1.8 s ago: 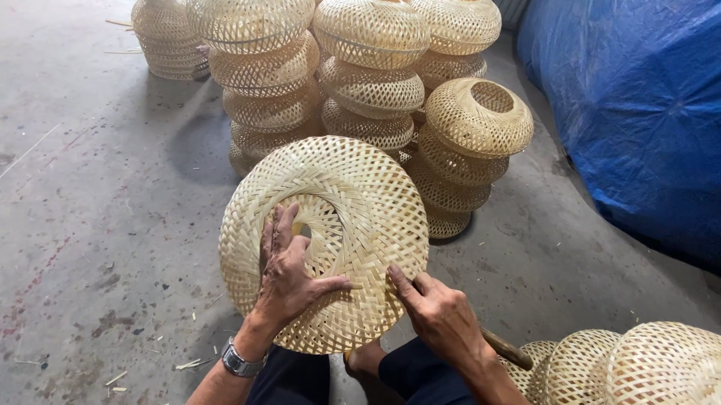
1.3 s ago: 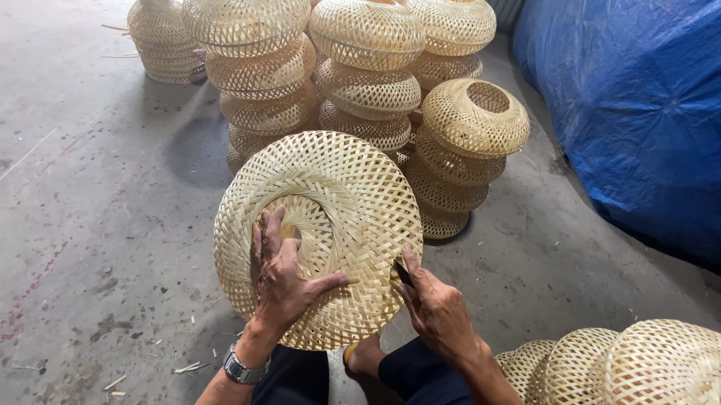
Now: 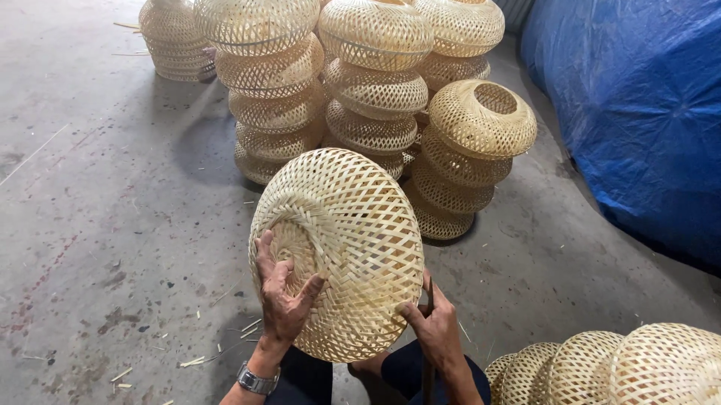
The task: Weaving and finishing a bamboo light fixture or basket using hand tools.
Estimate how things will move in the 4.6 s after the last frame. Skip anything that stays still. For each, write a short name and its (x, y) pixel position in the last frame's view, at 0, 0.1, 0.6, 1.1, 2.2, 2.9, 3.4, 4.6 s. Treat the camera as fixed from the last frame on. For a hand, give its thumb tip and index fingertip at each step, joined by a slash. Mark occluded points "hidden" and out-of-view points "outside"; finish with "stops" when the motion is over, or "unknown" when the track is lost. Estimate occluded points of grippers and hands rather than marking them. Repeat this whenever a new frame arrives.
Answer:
round woven bamboo lampshade: (336, 254) (334, 255) (325, 243) (312, 227) (325, 241) (317, 235) (310, 229) (323, 226)
long-handled knife: (428, 343) (426, 347) (455, 338) (465, 331) (470, 328) (460, 325) (468, 324) (453, 324)
left hand: (324, 279)/(301, 270) (320, 274)/(298, 264) (326, 269)/(292, 255) (325, 272)/(285, 252) (330, 269)/(290, 253) (344, 255)/(295, 242) (344, 253)/(293, 248) (317, 245)/(287, 237)
right hand: (397, 302)/(413, 266) (395, 307)/(414, 272) (415, 295)/(423, 255) (404, 294)/(423, 246) (409, 295)/(403, 264) (412, 281)/(411, 244) (399, 293)/(404, 245) (408, 281)/(425, 236)

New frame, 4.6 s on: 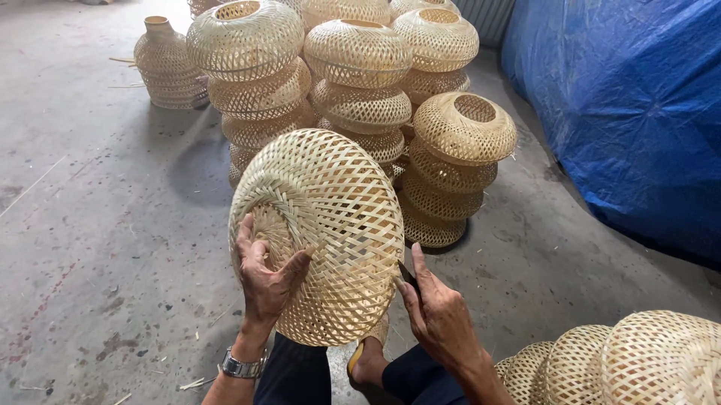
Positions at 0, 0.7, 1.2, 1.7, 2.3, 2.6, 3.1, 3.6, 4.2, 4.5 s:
round woven bamboo lampshade: (317, 236) (319, 227) (323, 231) (324, 232) (326, 233) (332, 238) (338, 247) (336, 249) (337, 263) (331, 281)
long-handled knife: (446, 324) (454, 318) (465, 314) (458, 313) (449, 315) (449, 314) (448, 318) (449, 319) (454, 317) (478, 307)
left hand: (310, 254)/(283, 249) (286, 250)/(275, 237) (285, 250)/(278, 239) (282, 250)/(277, 244) (284, 247)/(281, 236) (285, 250)/(289, 235) (284, 250)/(292, 241) (282, 251)/(290, 241) (290, 253)/(295, 250) (291, 245)/(297, 258)
right hand: (401, 285)/(414, 239) (408, 285)/(425, 232) (401, 284)/(417, 224) (398, 283)/(414, 225) (391, 280)/(389, 238) (408, 266)/(405, 235) (405, 276)/(411, 230) (406, 281)/(411, 235) (401, 280)/(398, 245) (417, 287)/(404, 257)

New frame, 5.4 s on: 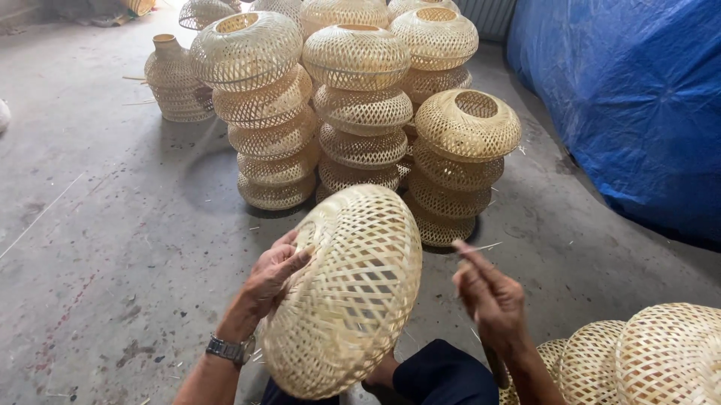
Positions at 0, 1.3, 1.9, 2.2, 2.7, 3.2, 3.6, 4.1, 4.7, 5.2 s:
round woven bamboo lampshade: (342, 290) (323, 250) (310, 240) (318, 253) (305, 237) (299, 242) (297, 243) (301, 252) (304, 255) (302, 247)
long-handled knife: (484, 328) (447, 322) (461, 314) (461, 317) (453, 322) (443, 317) (425, 322) (425, 322) (467, 348) (451, 322)
left hand: (305, 252)/(316, 263) (332, 272)/(296, 252) (333, 277)/(295, 261) (336, 278)/(298, 263) (333, 280)/(290, 264) (338, 287)/(290, 269) (340, 291)/(293, 275) (344, 291)/(297, 273) (330, 284)/(286, 270) (332, 287)/(287, 272)
right hand: (462, 276)/(454, 250) (413, 277)/(413, 242) (392, 287)/(391, 240) (397, 292)/(382, 256) (410, 281)/(411, 242) (403, 272)/(404, 240) (378, 283)/(391, 239) (382, 284)/(383, 252) (466, 286)/(475, 261) (395, 292)/(407, 247)

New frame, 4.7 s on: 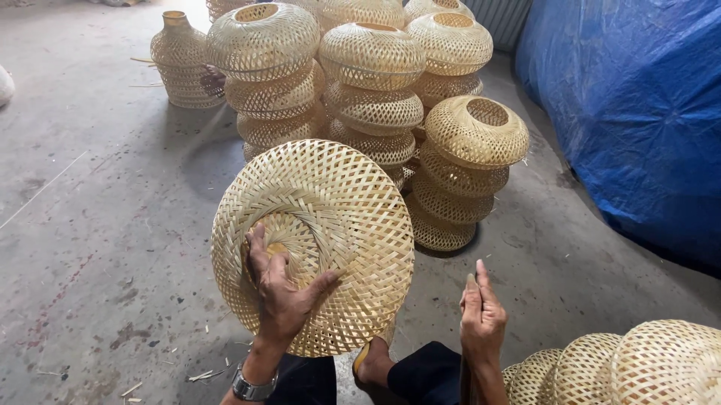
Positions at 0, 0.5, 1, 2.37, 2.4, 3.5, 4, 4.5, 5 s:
round woven bamboo lampshade: (313, 247) (313, 239) (318, 244) (319, 243) (317, 242) (322, 269) (326, 264) (330, 273) (332, 272)
long-handled knife: (466, 349) (456, 321) (467, 312) (465, 319) (465, 318) (477, 318) (430, 350) stops
left hand: (337, 277)/(294, 261) (340, 280)/(296, 263) (342, 283)/(304, 264) (344, 284)/(307, 263) (344, 284)/(308, 262) (328, 280)/(300, 259) (321, 254)/(305, 264) (331, 283)/(316, 271) (306, 293)/(300, 283)
right hand: (469, 288)/(478, 264) (402, 289)/(416, 245) (398, 288)/(386, 251) (401, 283)/(410, 235) (400, 283)/(409, 233) (423, 272)/(415, 240) (410, 301)/(411, 287) (399, 309)/(407, 284) (404, 311)/(412, 285)

